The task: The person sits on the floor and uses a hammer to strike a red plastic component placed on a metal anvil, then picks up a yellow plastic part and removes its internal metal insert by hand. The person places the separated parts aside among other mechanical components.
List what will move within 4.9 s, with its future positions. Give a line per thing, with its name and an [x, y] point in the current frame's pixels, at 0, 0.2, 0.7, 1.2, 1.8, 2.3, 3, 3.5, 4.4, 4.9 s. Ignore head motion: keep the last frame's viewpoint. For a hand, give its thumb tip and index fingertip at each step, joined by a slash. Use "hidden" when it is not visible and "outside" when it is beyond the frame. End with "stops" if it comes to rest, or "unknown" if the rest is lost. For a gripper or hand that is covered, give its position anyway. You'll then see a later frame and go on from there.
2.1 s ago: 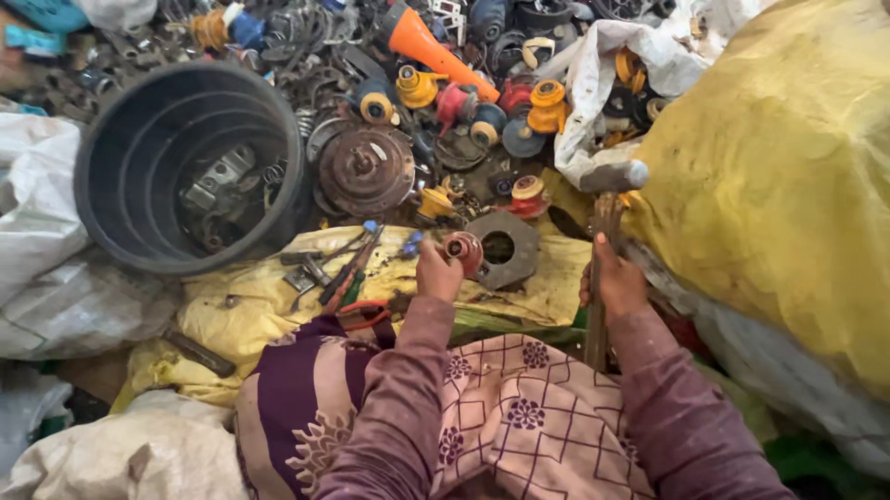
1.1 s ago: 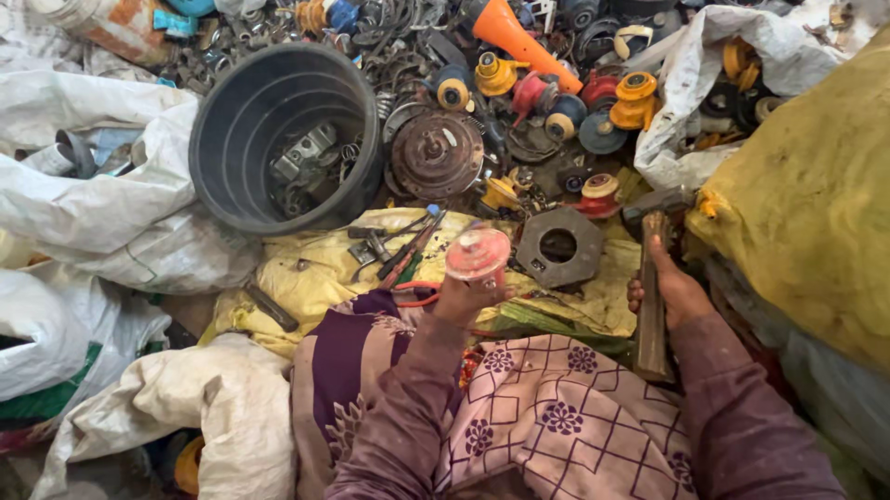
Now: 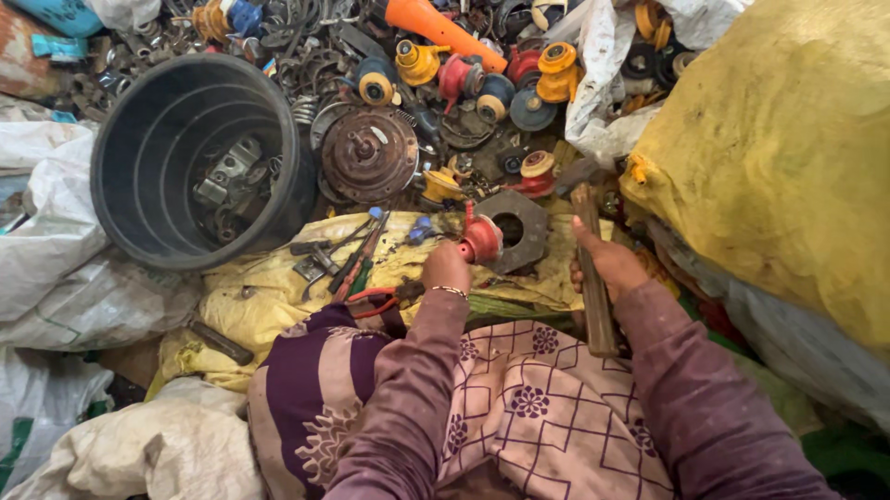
hammer with wooden handle: [588, 244] [582, 245] [582, 247] [587, 240] [528, 254] [532, 251] [539, 244] [536, 258] [661, 205] [568, 216]
red plastic component: [480, 239] [496, 236] [497, 228] [473, 238] [485, 244] [488, 248] [494, 244] [482, 237] [485, 246] [490, 249]
left hand: [456, 254]/[451, 247] [463, 244]/[460, 243] [466, 235]/[466, 221] [481, 252]/[472, 248] [510, 258]/[499, 268] [508, 271]/[502, 270] [513, 261]/[495, 263] [510, 244]/[493, 234] [501, 246]/[485, 256] [504, 262]/[487, 265]
right hand: [576, 221]/[574, 258] [569, 225]/[572, 264] [571, 222]/[568, 252] [572, 230]/[575, 258] [535, 279]/[560, 283] [531, 276]/[562, 295] [543, 266]/[570, 284] [536, 278]/[563, 275] [602, 255]/[605, 251] [568, 253]/[583, 256]

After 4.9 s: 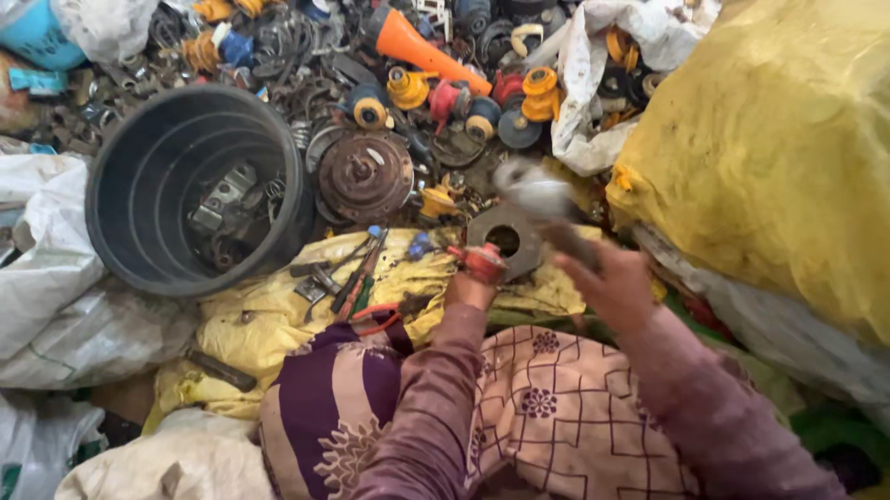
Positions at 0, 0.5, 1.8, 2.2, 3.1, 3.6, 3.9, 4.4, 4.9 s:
hammer with wooden handle: [559, 225] [514, 277] [538, 254] [540, 255] [580, 260] [579, 264] stops
red plastic component: [481, 262] [482, 263] [482, 262] [474, 260] [455, 264] [449, 245] [480, 261] [474, 267] [487, 265]
left hand: [496, 274]/[479, 278] [498, 264]/[486, 274] [499, 258]/[485, 271] [489, 266]/[470, 282] [480, 268]/[460, 242] [471, 262]/[455, 241] [480, 274]/[473, 254] [496, 283]/[485, 266] [493, 282]/[476, 273]
right hand: [562, 260]/[576, 262] [525, 298]/[552, 293] [552, 284]/[570, 276] [544, 281]/[555, 275] [559, 266]/[571, 277] [558, 261]/[565, 273] [558, 262]/[565, 274] [557, 264]/[567, 278] [561, 266]/[571, 281]

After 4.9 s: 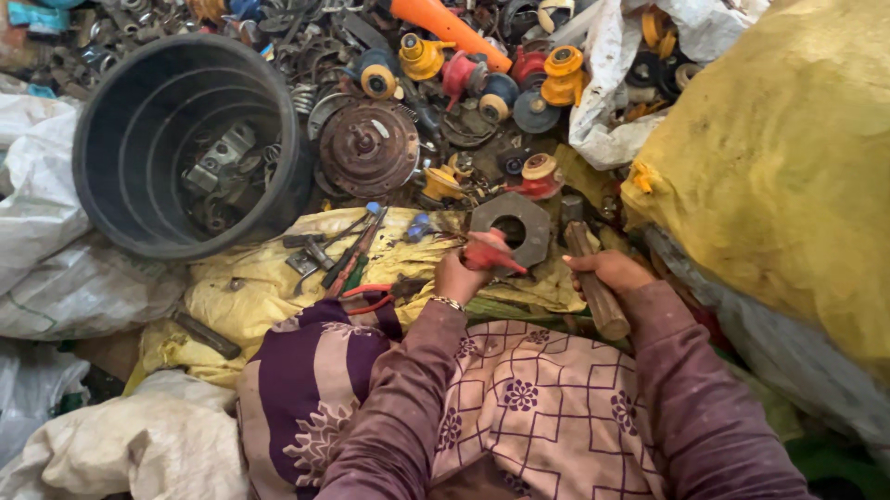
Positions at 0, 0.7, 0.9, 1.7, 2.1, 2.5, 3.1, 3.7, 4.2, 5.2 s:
hammer with wooden handle: [587, 264] [587, 265] [587, 262] [587, 265] [586, 260] [581, 250] [588, 245] [596, 230] [596, 227] [593, 256]
red plastic component: [488, 253] [489, 249] [483, 246] [501, 234] stops
left hand: [494, 271]/[477, 260] [493, 260]/[484, 262] [483, 258]/[476, 257] [487, 254]/[476, 239] [485, 269]/[457, 229] [397, 339]/[395, 320] [510, 386]/[496, 382] [505, 393]/[498, 390] [499, 390]/[494, 381] [496, 267]/[472, 247]
right hand: [565, 261]/[574, 277] [568, 260]/[576, 276] [567, 261]/[575, 276] [565, 260]/[573, 276] [565, 256]/[571, 273] [579, 299]/[592, 259] [576, 274]/[587, 248] [579, 247]/[578, 203] [574, 252]/[605, 218] [572, 254]/[575, 257]

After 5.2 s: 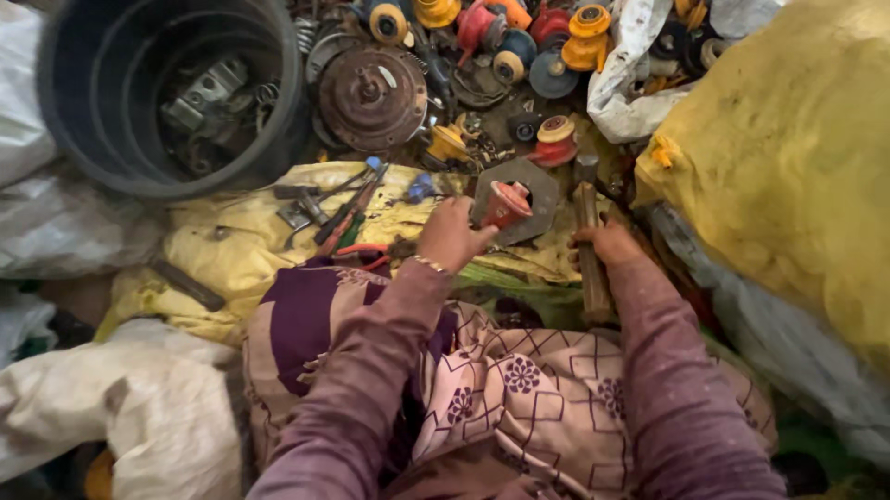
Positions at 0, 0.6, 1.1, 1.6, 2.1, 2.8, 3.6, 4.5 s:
red plastic component: [506, 206] [498, 191] [499, 216] [501, 218] [495, 220] stops
left hand: [494, 236]/[471, 215] [481, 216]/[477, 229] [491, 234]/[485, 238] [503, 243]/[482, 227] [487, 242]/[479, 253] [494, 252]/[481, 249] [505, 253]/[491, 249] [496, 240]/[485, 240]
right hand: [569, 229]/[571, 233] [573, 246]/[583, 229] [581, 250]/[598, 247] [570, 244]/[593, 255] [570, 245]/[592, 255] [565, 244]/[589, 256] [566, 244]/[590, 254] [575, 245]/[590, 255]

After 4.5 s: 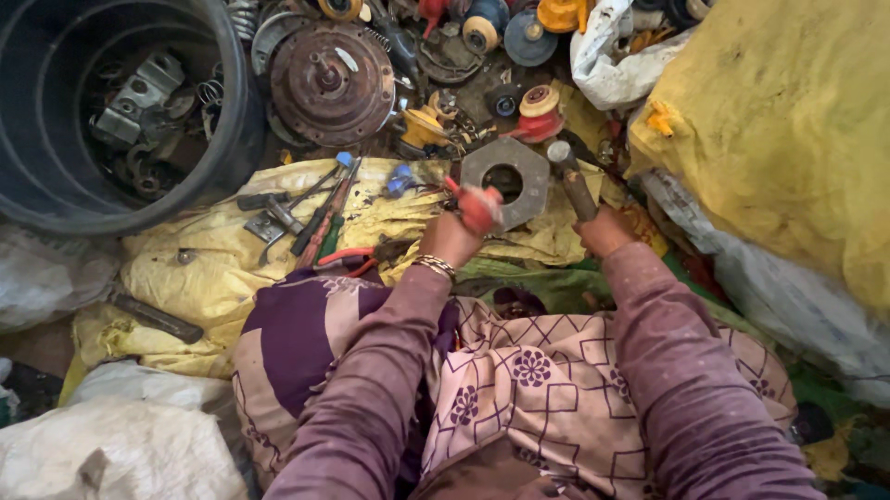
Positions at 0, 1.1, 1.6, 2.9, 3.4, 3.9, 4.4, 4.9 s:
hammer with wooden handle: [577, 192] [537, 216] [531, 223] [567, 199] [536, 216] [538, 205] [537, 222] [757, 233]
red plastic component: [478, 207] [475, 194] [469, 188] [484, 197] [479, 198] [469, 195] [476, 195] [485, 200]
left hand: [484, 222]/[472, 223] [488, 204]/[472, 208] [488, 205]/[471, 212] [493, 212]/[476, 218] stops
right hand: [565, 218]/[581, 226] [533, 239]/[557, 243] [523, 247]/[545, 253] [559, 232]/[572, 236] [536, 245]/[555, 242] [531, 225]/[553, 228] [529, 242]/[544, 235] [607, 241]/[609, 229]

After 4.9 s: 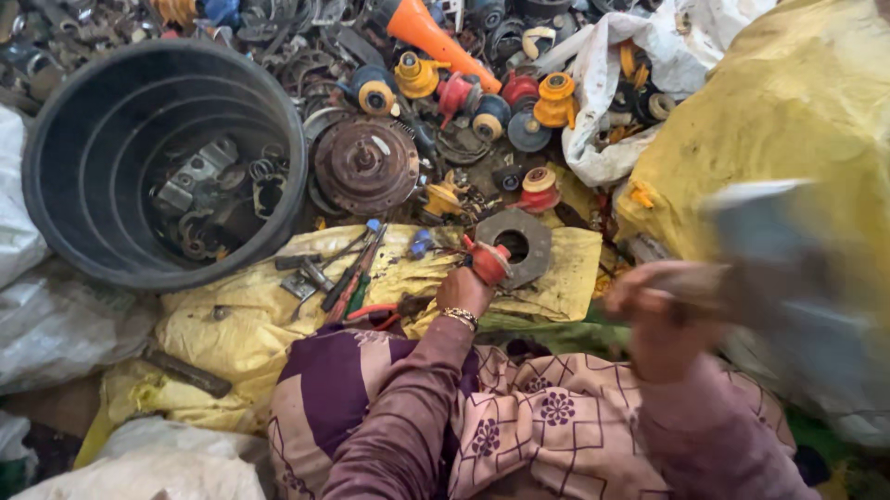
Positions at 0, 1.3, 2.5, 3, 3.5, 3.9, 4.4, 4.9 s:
hammer with wooden handle: [730, 285] [537, 278] [538, 266] [630, 265] [731, 272] [535, 278] [610, 274] [569, 282]
red plastic component: [488, 262] [482, 265] [485, 265] [493, 260] [489, 258] [498, 270] [477, 260] [433, 251]
left hand: [494, 277]/[476, 286] [497, 268]/[482, 276] [495, 276]/[482, 283] [499, 278]/[483, 283] [494, 276]/[478, 282] [497, 287]/[488, 286] [484, 286]/[467, 280] [442, 254]/[445, 264]
right hand: [607, 294]/[606, 284] [537, 293]/[557, 296] [538, 284]/[552, 301] [577, 286]/[585, 288] [653, 298]/[647, 291] [540, 300]/[553, 303] [599, 269]/[593, 277] [559, 273]/[545, 259]

